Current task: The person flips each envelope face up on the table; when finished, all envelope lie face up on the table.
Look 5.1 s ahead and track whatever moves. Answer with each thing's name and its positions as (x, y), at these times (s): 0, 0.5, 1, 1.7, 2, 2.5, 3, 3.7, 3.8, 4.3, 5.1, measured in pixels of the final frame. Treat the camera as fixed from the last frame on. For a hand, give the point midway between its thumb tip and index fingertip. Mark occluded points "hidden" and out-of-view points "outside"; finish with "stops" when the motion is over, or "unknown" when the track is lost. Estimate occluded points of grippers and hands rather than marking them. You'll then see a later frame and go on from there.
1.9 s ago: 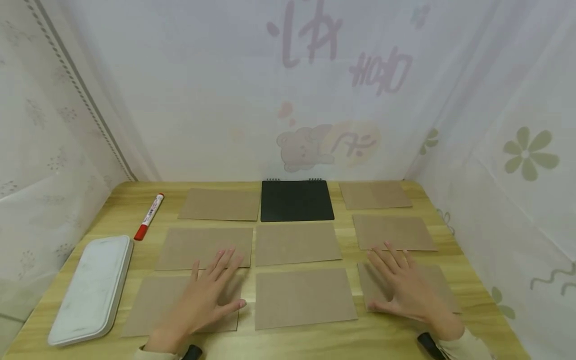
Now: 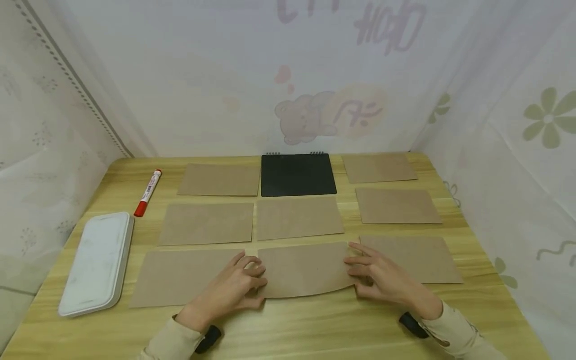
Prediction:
brown paper envelope: (305, 270) (305, 269) (305, 267) (305, 260) (304, 256) (306, 251) (305, 260) (306, 270) stops
left hand: (257, 295) (257, 292) (259, 289) (253, 283) (251, 275) (249, 254) (256, 257) (262, 271) (263, 271) (263, 272) (253, 243)
right hand: (347, 280) (347, 274) (349, 267) (349, 256) (345, 256) (348, 251) (339, 257) (335, 264) (334, 264) (333, 264) (342, 244)

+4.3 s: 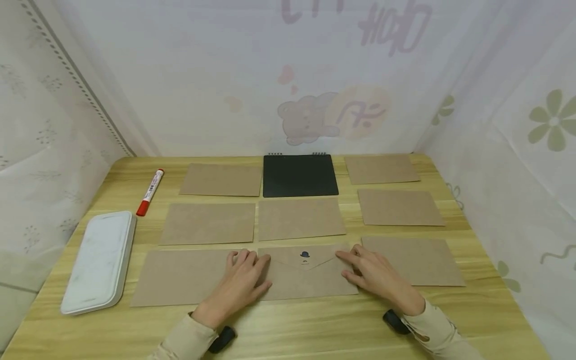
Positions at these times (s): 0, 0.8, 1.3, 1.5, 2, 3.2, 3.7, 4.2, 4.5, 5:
brown paper envelope: (301, 218) (301, 218) (301, 218) (300, 219) (300, 218) (296, 211) (298, 208) (305, 198) (307, 201) (307, 210)
left hand: (264, 273) (255, 244) (263, 235) (262, 236) (262, 235) (259, 234) (258, 230) (258, 212) (258, 195) (271, 212)
right hand: (334, 265) (343, 245) (335, 231) (335, 231) (338, 218) (317, 196) (317, 194) (326, 186) (332, 188) (331, 204)

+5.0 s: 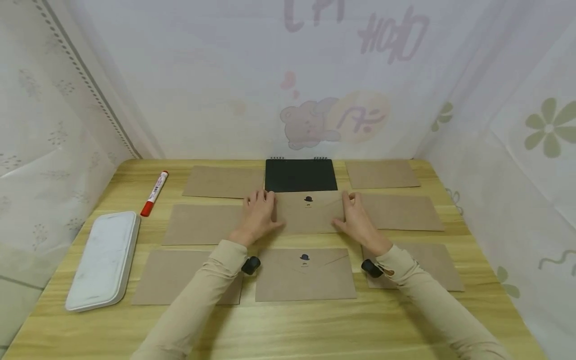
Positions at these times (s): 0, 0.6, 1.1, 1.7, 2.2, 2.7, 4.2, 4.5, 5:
brown paper envelope: (190, 277) (190, 277) (190, 277) (190, 277) (190, 277) (190, 277) (185, 269) (186, 267) (188, 262)
left hand: (273, 214) (276, 221) (276, 224) (227, 248) (172, 298) (162, 297) (164, 297) (162, 288) (146, 278)
right hand: (332, 206) (329, 219) (329, 221) (315, 226) (248, 301) (227, 293) (196, 268) (206, 257) (213, 247)

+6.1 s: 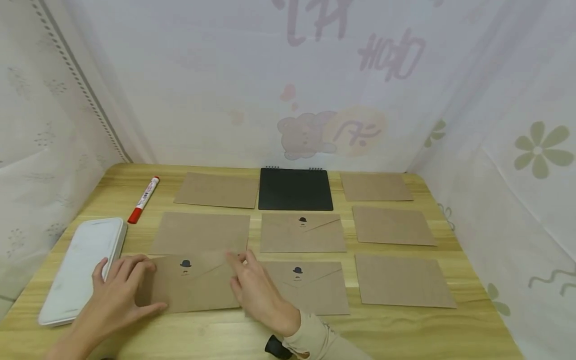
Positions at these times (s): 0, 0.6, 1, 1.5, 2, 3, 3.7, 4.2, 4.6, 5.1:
left hand: (153, 292) (159, 297) (159, 295) (159, 273) (176, 253) (183, 244) (183, 245) (184, 248) (173, 243) (166, 244)
right hand: (220, 267) (218, 286) (222, 288) (223, 284) (235, 261) (232, 246) (224, 228) (218, 223) (216, 217) (216, 212)

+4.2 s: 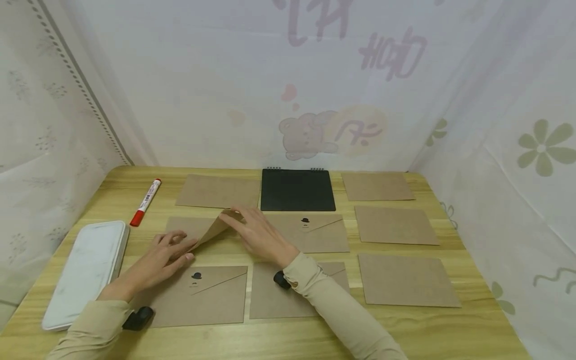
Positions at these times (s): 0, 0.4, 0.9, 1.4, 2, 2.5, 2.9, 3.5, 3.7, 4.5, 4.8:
brown paper envelope: (203, 232) (204, 230) (205, 227) (205, 226) (207, 219) (209, 211) (208, 220) (211, 227) (210, 228) (211, 233) (210, 237)
left hand: (187, 250) (176, 245) (169, 247) (161, 249) (160, 239) (163, 226) (162, 223) (173, 236) (171, 234) (174, 238) (175, 241)
right hand: (221, 225) (219, 218) (218, 214) (220, 212) (227, 205) (232, 202) (232, 205) (235, 211) (233, 213) (237, 225) (238, 227)

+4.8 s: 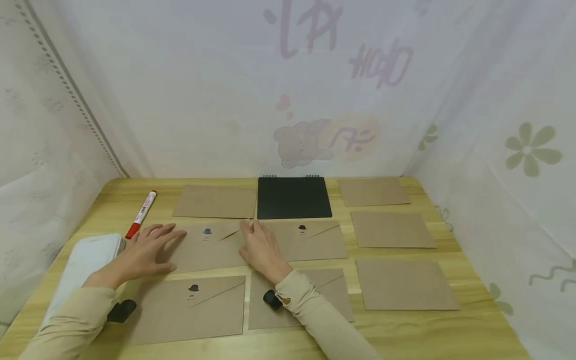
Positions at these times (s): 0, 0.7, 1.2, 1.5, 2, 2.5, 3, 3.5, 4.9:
left hand: (172, 251) (171, 254) (171, 253) (170, 253) (170, 253) (163, 234) (194, 214) (220, 211) (213, 205)
right hand: (235, 235) (235, 239) (233, 244) (232, 245) (234, 246) (248, 224) (250, 220) (249, 220) (228, 196)

